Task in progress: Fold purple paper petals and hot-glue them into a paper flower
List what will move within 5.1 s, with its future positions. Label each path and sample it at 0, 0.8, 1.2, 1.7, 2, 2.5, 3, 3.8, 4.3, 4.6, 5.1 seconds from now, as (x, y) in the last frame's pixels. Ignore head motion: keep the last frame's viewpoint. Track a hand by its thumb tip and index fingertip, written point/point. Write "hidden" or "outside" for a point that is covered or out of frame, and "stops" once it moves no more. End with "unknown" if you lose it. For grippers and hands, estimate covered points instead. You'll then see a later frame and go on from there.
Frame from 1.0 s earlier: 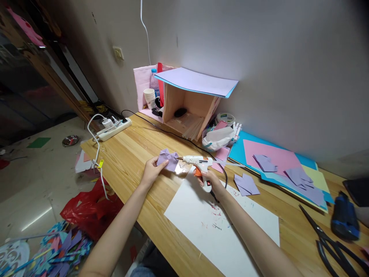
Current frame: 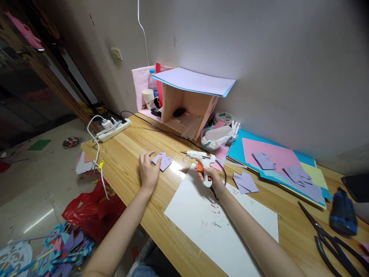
left hand: (161, 159)/(157, 152) (179, 166)/(183, 162) (180, 166)/(180, 166) (172, 159)/(172, 159) (173, 161)/(174, 162) (184, 164)/(184, 163) (180, 163)/(178, 168) (189, 164)/(188, 163) (188, 161)/(188, 163) (185, 162)/(185, 166) (182, 167)/(182, 172)

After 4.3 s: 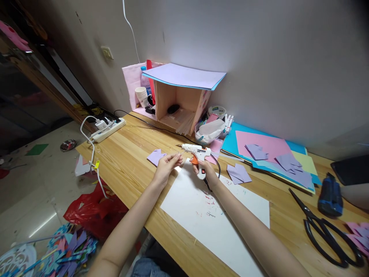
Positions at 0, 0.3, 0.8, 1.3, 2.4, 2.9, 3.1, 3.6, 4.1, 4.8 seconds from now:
white hot glue gun with orange trigger: (198, 154) (197, 154) (200, 153) (201, 153) (195, 154) (195, 155) (194, 155) (195, 154) (201, 152) (188, 149)
left hand: (180, 155)/(181, 157) (177, 157)/(178, 161) (175, 162)/(175, 167) (172, 186)/(179, 180) (207, 125)/(201, 129) (219, 118)/(213, 119) (214, 120)/(212, 121) (207, 115)/(209, 118) (211, 146)/(202, 158) (190, 164)/(188, 161)
right hand: (198, 159)/(188, 163) (195, 161)/(189, 166) (199, 159)/(190, 162) (200, 159)/(191, 163) (193, 158)/(189, 159) (192, 157)/(189, 161) (192, 158)/(188, 161) (192, 158)/(189, 161) (192, 158)/(189, 160) (212, 158)/(207, 156)

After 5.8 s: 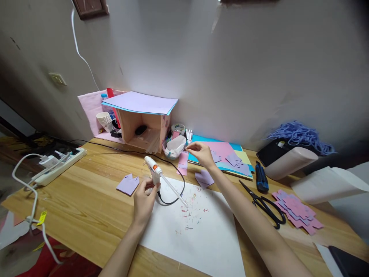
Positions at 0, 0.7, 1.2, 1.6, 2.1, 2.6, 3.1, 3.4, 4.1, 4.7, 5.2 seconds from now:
white hot glue gun with orange trigger: (154, 168) (153, 169) (151, 169) (150, 169) (150, 169) (145, 169) (146, 166) (145, 166) (145, 168) (144, 168) (141, 171)
left hand: (158, 184)/(157, 182) (157, 183)/(155, 181) (155, 183)/(154, 180) (155, 183)/(154, 179) (154, 182)/(153, 179) (152, 180)/(150, 178) (154, 181)/(151, 180) (152, 180)/(150, 179) (154, 181)/(151, 181) (154, 181)/(150, 181) (151, 181)/(146, 179)
right hand: (187, 149)/(188, 149) (177, 143)/(173, 142) (171, 199)/(170, 194) (169, 192)/(169, 194) (175, 184)/(176, 178) (159, 196)/(161, 188) (160, 193)/(161, 197) (168, 185)/(166, 187) (161, 192)/(162, 196) (158, 196)/(158, 197) (162, 194)/(161, 198)

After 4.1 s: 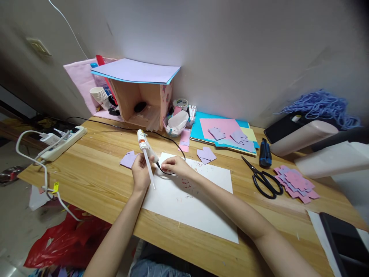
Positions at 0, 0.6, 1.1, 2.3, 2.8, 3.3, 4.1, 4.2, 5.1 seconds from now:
white hot glue gun with orange trigger: (144, 144) (143, 144) (140, 147) (137, 145) (138, 146) (138, 145) (151, 147) (152, 147) hidden
folded purple paper petal piece: (129, 159) (129, 159) (129, 159) (129, 159) (129, 159) (129, 159) (129, 159) (129, 159) (125, 170)
left hand: (154, 156)/(151, 157) (154, 156)/(150, 157) (151, 156)/(146, 155) (148, 156)/(145, 155) (149, 157)/(147, 155) (149, 157)/(146, 156) (158, 162)/(156, 160) (158, 162)/(157, 160) (130, 172)/(129, 171)
right hand: (162, 167)/(162, 170) (159, 170)/(159, 171) (163, 168)/(162, 172) (175, 118)/(172, 118) (181, 124)/(179, 123) (184, 122)/(176, 125) (156, 169)/(152, 159) (156, 168)/(151, 160) unknown

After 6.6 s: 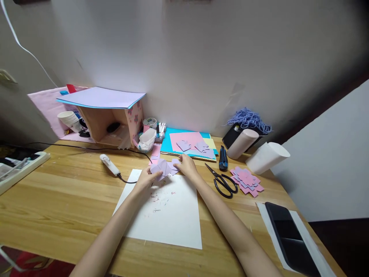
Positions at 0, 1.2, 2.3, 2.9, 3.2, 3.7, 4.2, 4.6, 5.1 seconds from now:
white hot glue gun with orange trigger: (110, 165) (110, 165) (110, 165) (110, 165) (110, 165) (110, 165) (110, 164) (121, 170) (118, 175)
folded purple paper petal piece: (160, 168) (148, 166) (148, 167) (150, 169) (122, 182) (91, 197) (87, 201) stops
folded purple paper petal piece: (172, 167) (165, 163) (163, 165) (163, 167) (140, 175) (104, 185) (104, 186) stops
left hand: (164, 172)/(161, 170) (153, 168)/(152, 168) (154, 169)/(153, 169) (158, 172)/(157, 172) (131, 184)/(130, 183) (98, 200)/(100, 198) (98, 194)/(100, 189) (99, 193)/(100, 192) (95, 194)/(100, 194)
right hand: (176, 164)/(178, 159) (167, 163)/(171, 164) (163, 165)/(166, 165) (163, 170)/(165, 168) (156, 182)/(155, 174) (129, 175)/(128, 174) (112, 172)/(112, 171) (123, 177)/(127, 182) (122, 182)/(123, 187)

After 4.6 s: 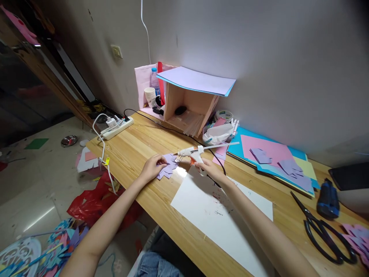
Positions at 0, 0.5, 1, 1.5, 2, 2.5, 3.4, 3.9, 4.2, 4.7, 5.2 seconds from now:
white hot glue gun with orange trigger: (194, 155) (189, 158) (187, 158) (186, 156) (186, 156) (188, 156) (196, 153) (186, 142) (181, 143) stops
folded purple paper petal piece: (165, 170) (165, 170) (165, 171) (165, 171) (165, 171) (166, 170) (166, 169) (164, 170) (163, 172) (186, 171) (251, 185)
folded purple paper petal piece: (170, 160) (169, 160) (169, 160) (168, 160) (168, 160) (169, 159) (172, 161) (170, 161) (169, 163) (194, 166) (267, 193)
left hand: (167, 165)/(167, 164) (166, 165)/(167, 166) (165, 165)/(167, 165) (166, 165)/(166, 165) (166, 165)/(166, 165) (168, 162)/(166, 163) (169, 162)/(166, 162) (167, 164)/(164, 156) (166, 166)/(162, 158) (188, 173)/(191, 167) (252, 188)/(244, 165)
right hand: (195, 162)/(194, 167) (192, 166)/(189, 170) (189, 164)/(192, 170) (188, 163)/(192, 169) (189, 163)/(189, 169) (191, 163)/(188, 168) (198, 158)/(194, 164) (184, 149)/(183, 148) (181, 151)/(181, 147) (209, 168)/(206, 173) (277, 195)/(274, 198)

